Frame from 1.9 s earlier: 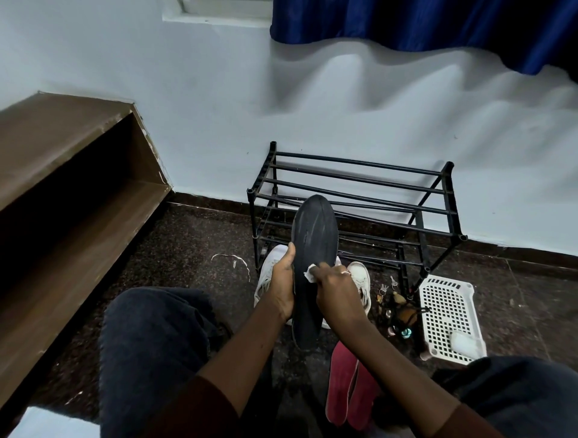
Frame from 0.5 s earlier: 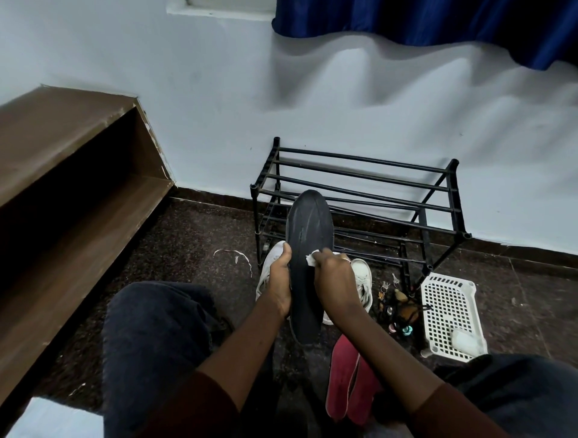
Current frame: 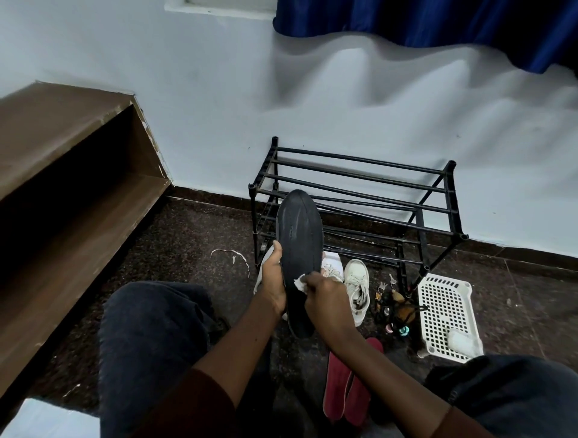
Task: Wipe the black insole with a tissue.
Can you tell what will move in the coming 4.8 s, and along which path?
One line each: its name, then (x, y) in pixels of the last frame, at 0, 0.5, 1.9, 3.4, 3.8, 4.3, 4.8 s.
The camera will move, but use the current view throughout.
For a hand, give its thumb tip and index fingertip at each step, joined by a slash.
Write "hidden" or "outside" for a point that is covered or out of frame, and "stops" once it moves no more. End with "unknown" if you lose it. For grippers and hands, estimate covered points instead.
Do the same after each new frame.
black insole: (300, 260) (302, 260) (298, 289) (301, 320) stops
crumpled white tissue: (301, 284) (293, 286) (318, 277) (292, 287) (304, 256) (297, 279) (323, 243)
left hand: (278, 241)/(313, 248) (278, 237)/(311, 246) (293, 226)/(320, 243) (290, 266)/(313, 273) (302, 265)/(320, 273) (296, 261)/(313, 269) (302, 258)/(329, 268)
right hand: (315, 292)/(303, 286) (309, 295)/(292, 290) (320, 282)/(316, 276) (304, 294)/(292, 291) (314, 266)/(308, 262) (311, 286)/(299, 277) (334, 256)/(328, 253)

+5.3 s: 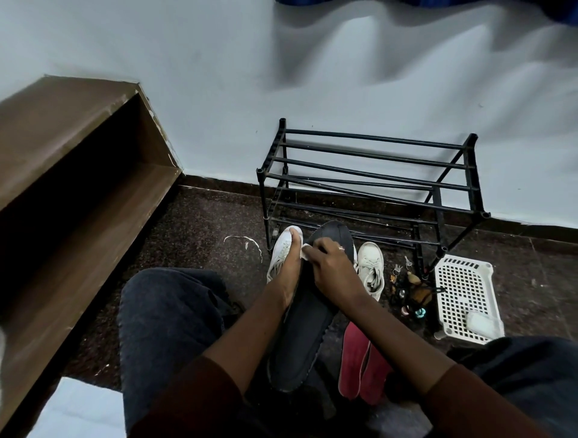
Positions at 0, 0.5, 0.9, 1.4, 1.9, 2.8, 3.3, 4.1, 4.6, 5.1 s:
black insole: (310, 305) (316, 301) (310, 299) (317, 297) (311, 293) (312, 285) (320, 291) (320, 286) (319, 289) (323, 295)
crumpled white tissue: (305, 252) (327, 224) (308, 261) (322, 231) (304, 246) (301, 269) (315, 225) (330, 223) (328, 263) (337, 232)
left hand: (302, 228)/(332, 248) (301, 232)/(334, 243) (296, 228)/(331, 248) (297, 229)/(337, 241) (293, 230)/(326, 243) (289, 220)/(325, 232) (303, 223)/(336, 233) (303, 223)/(336, 233) (298, 225)/(338, 241) (303, 229)/(341, 241)
right hand: (316, 261)/(308, 254) (340, 237)/(332, 230) (320, 276)/(314, 266) (337, 244)/(327, 235) (313, 259)/(310, 254) (305, 277)/(300, 274) (326, 225)/(319, 219) (337, 232)/(331, 231) (336, 274)/(329, 267) (351, 242)/(340, 233)

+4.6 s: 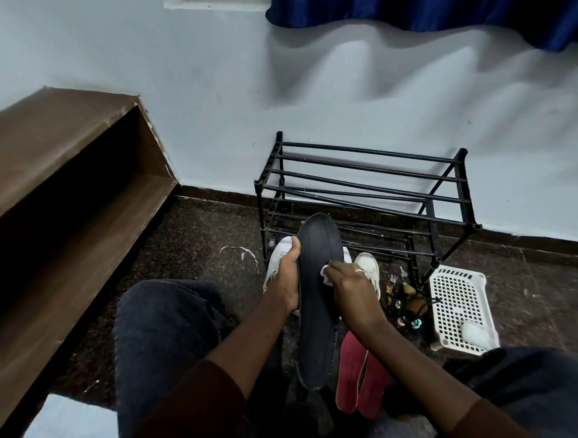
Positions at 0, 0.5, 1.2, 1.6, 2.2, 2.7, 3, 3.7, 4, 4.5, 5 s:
black insole: (317, 300) (321, 306) (326, 307) (324, 305) (333, 300) (329, 294) (327, 299) (323, 295) (320, 292) (321, 285) (320, 273)
crumpled white tissue: (326, 274) (334, 243) (334, 232) (308, 233) (312, 230) (336, 213) (325, 217) (316, 230) (309, 242) (310, 238) (336, 234)
left hand: (296, 237)/(335, 252) (301, 240)/(338, 252) (309, 243)/(342, 253) (308, 232)/(338, 245) (313, 233)/(341, 244) (300, 230)/(340, 240) (315, 234)/(345, 250) (302, 226)/(339, 241) (294, 222)/(335, 242) (298, 216)/(337, 238) (317, 222)/(337, 232)
right hand: (334, 285)/(326, 278) (348, 253)/(337, 244) (343, 236)/(341, 241) (315, 240)/(310, 235) (325, 231)/(314, 222) (348, 224)/(341, 223) (336, 227)/(326, 218) (330, 236)/(319, 225) (322, 257)/(312, 246) (319, 247)/(310, 235) (346, 256)/(338, 247)

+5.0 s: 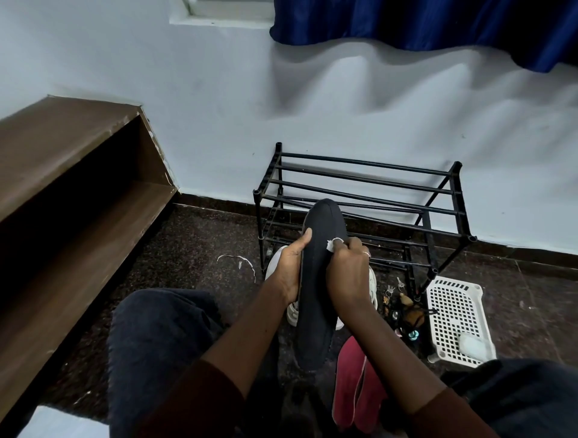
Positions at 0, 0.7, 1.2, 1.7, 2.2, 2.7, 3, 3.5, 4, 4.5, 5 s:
black insole: (317, 284) (315, 276) (315, 269) (320, 258) (317, 256) (306, 246) (316, 256) (304, 256) (311, 266) (302, 279) (316, 355)
crumpled white tissue: (333, 245) (330, 246) (299, 259) (323, 248) (322, 248) (294, 298) (306, 252) (304, 323) (308, 283) (338, 350) (321, 372)
left hand: (314, 232)/(334, 243) (303, 227)/(333, 239) (292, 225)/(332, 254) (300, 228)/(332, 238) (296, 229)/(327, 238) (280, 225)/(321, 232) (293, 232)/(329, 244) (277, 239)/(316, 249) (286, 248)/(320, 260) (278, 258)/(303, 267) (306, 344)/(309, 346)
right hand: (343, 266)/(335, 257) (339, 271)/(333, 262) (308, 274)/(299, 264) (334, 267)/(326, 258) (334, 261)/(325, 255) (303, 305)/(293, 293) (317, 260)/(308, 251) (312, 333)/(302, 320) (318, 291)/(310, 281) (337, 356)/(332, 342) (320, 377)/(319, 372)

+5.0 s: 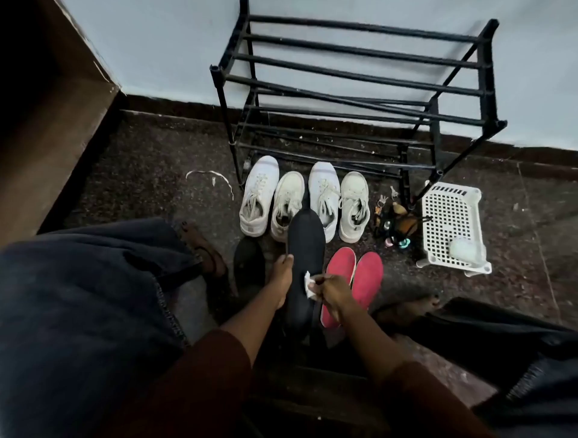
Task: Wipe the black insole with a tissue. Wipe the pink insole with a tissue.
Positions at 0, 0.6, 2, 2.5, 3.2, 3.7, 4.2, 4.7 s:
black insole: (304, 269) (291, 291) (290, 284) stops
crumpled white tissue: (310, 285) (297, 300) (333, 286) (333, 224) (280, 192) (276, 170) (281, 167) (281, 193)
pink insole: (337, 282) (337, 282) (329, 280) (329, 214) (297, 145) (302, 148) (302, 158) (294, 162)
left hand: (292, 259)/(296, 261) (284, 294)/(280, 294) (324, 278)/(330, 281) (320, 214)/(341, 214) (280, 133)/(313, 144) (287, 138)/(327, 149) (280, 138)/(325, 154) (280, 140)/(320, 152)
right hand: (310, 290)/(308, 286) (300, 298)/(297, 297) (334, 289)/(334, 289) (336, 226)/(334, 219) (298, 221)/(278, 210) (285, 193)/(274, 183) (289, 186)/(277, 174) (294, 209)/(281, 198)

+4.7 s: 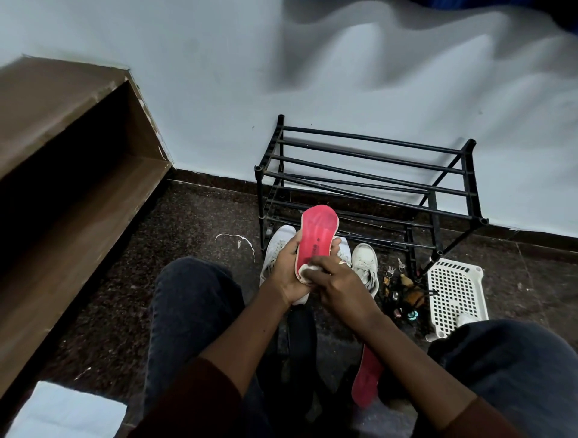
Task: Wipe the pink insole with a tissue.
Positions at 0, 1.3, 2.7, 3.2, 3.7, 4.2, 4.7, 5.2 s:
crumpled white tissue: (306, 272) (309, 280) (320, 261) (323, 248) (307, 282) (309, 251) (307, 262) (300, 290)
pink insole: (315, 244) (313, 251) (317, 247) (321, 250) (319, 252) (323, 254) (319, 251) (314, 247)
left hand: (306, 230)/(336, 240) (299, 240)/(327, 246) (305, 246)/(334, 251) (311, 247)/(335, 250) (299, 241)/(336, 255) (310, 245)/(334, 251) (306, 242)/(335, 252) (292, 241)/(330, 247)
right hand: (316, 286)/(306, 276) (318, 296)/(309, 291) (322, 266)/(322, 268) (331, 260)/(328, 260) (314, 295)/(305, 288) (317, 254)/(309, 252) (316, 277)/(308, 266) (312, 298)/(296, 291)

